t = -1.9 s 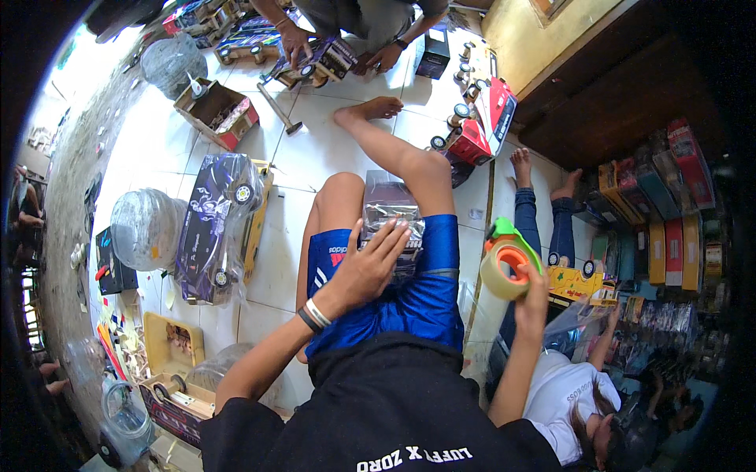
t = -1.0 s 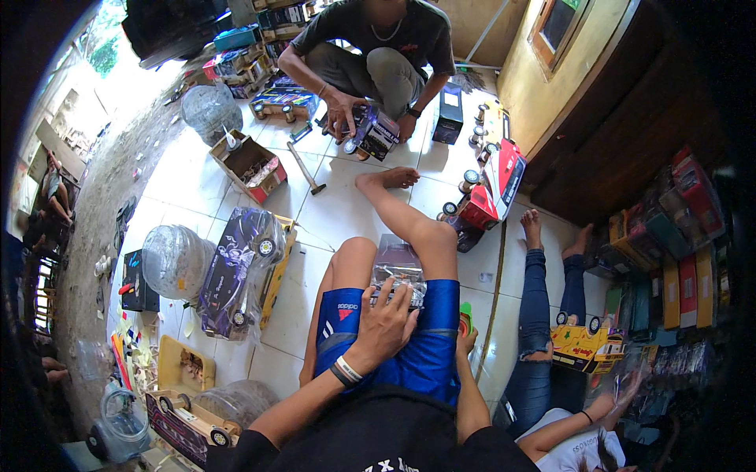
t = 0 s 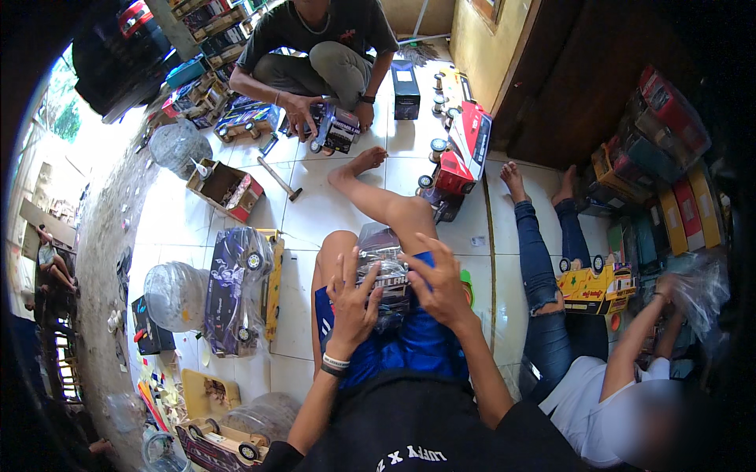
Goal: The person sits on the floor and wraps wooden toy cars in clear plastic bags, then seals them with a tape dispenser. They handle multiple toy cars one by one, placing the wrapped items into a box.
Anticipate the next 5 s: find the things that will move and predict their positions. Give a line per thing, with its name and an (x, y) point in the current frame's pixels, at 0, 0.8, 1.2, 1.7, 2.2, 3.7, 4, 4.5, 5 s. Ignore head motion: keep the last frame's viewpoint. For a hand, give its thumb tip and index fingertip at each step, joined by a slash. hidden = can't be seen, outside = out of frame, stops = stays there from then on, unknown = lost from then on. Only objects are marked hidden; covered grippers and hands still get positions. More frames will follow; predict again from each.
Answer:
plastic-wrapped dark maroon toy bus: (384, 274) (379, 272) (379, 263) (340, 249) (337, 254) (315, 223) (205, 282) (206, 291) (196, 287)
left hand: (376, 287)/(376, 264) (365, 280)/(368, 263) (413, 294)/(348, 273) (346, 281)/(293, 235) (338, 290)/(295, 235) (358, 226)/(290, 174) (196, 325)/(193, 314) (207, 343)/(213, 338) (197, 346)/(197, 339)
right hand: (418, 276)/(411, 259) (389, 238)/(384, 242) (414, 216)/(398, 218) (364, 262)/(358, 243) (338, 270)/(328, 249) (428, 211)/(419, 205) (412, 223)/(400, 217) (400, 235)/(390, 233) (393, 243)/(387, 243)

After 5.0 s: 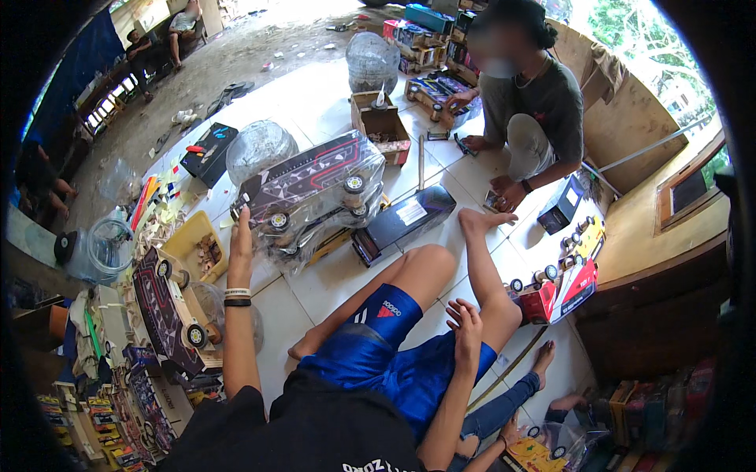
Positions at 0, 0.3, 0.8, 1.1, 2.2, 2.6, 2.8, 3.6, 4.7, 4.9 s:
plastic-wrapped dark maroon toy bus: (312, 183) (304, 179) (297, 168) stops
left hand: (246, 216)/(248, 209) (248, 226)/(240, 222) (262, 184)/(248, 174) (270, 187)/(258, 175) (381, 250)/(371, 255) (382, 253)/(374, 255) (382, 253)/(374, 255) (369, 251)/(368, 257) (375, 270)/(351, 237) (376, 270)/(349, 237)
right hand: (462, 306)/(456, 300) (453, 304)/(447, 301) (443, 308)/(439, 305) (436, 309)/(433, 307) (425, 314)/(425, 312) stops

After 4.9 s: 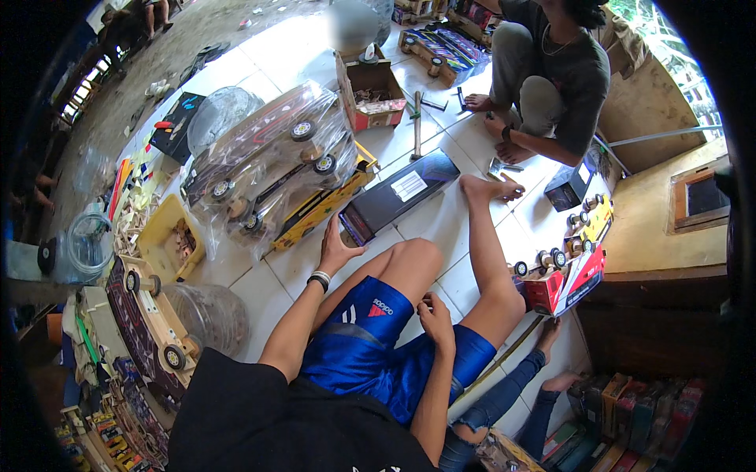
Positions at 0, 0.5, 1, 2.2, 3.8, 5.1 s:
red and white toy bus: (562, 281) (562, 281) (562, 281) (562, 281) (571, 272) (463, 255)
left hand: (366, 248)/(336, 210) (331, 284)/(330, 281) (285, 314)/(290, 323) (269, 314)/(275, 319) (290, 285)/(291, 277) (439, 296)/(442, 270)
right hand: (420, 301)/(419, 296) (417, 300)/(417, 295) (404, 292)/(404, 294) (395, 284)/(392, 285) (547, 321)/(538, 300) (503, 337)/(515, 307)

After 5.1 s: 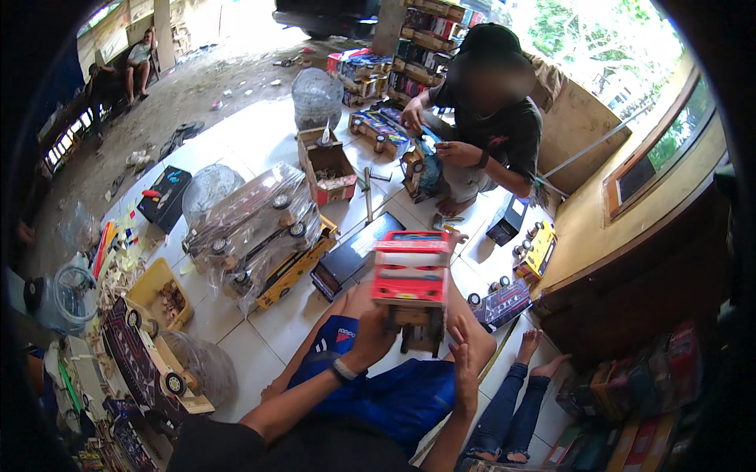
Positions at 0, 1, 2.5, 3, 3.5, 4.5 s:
red and white toy bus: (412, 283) (431, 312) stops
clear plastic bag: hidden hidden (420, 429) (400, 435) (473, 414) (371, 350)
left hand: (400, 320)/(398, 298) (402, 325)/(402, 305) (338, 314)/(344, 307) (336, 311)/(342, 306) (354, 325)/(360, 322) (334, 294)/(336, 300)
right hand: (461, 342)/(468, 320) (455, 337)/(438, 328) (410, 432)/(417, 431) (375, 455)/(393, 458) (445, 429)/(443, 433) (431, 341)/(433, 342)

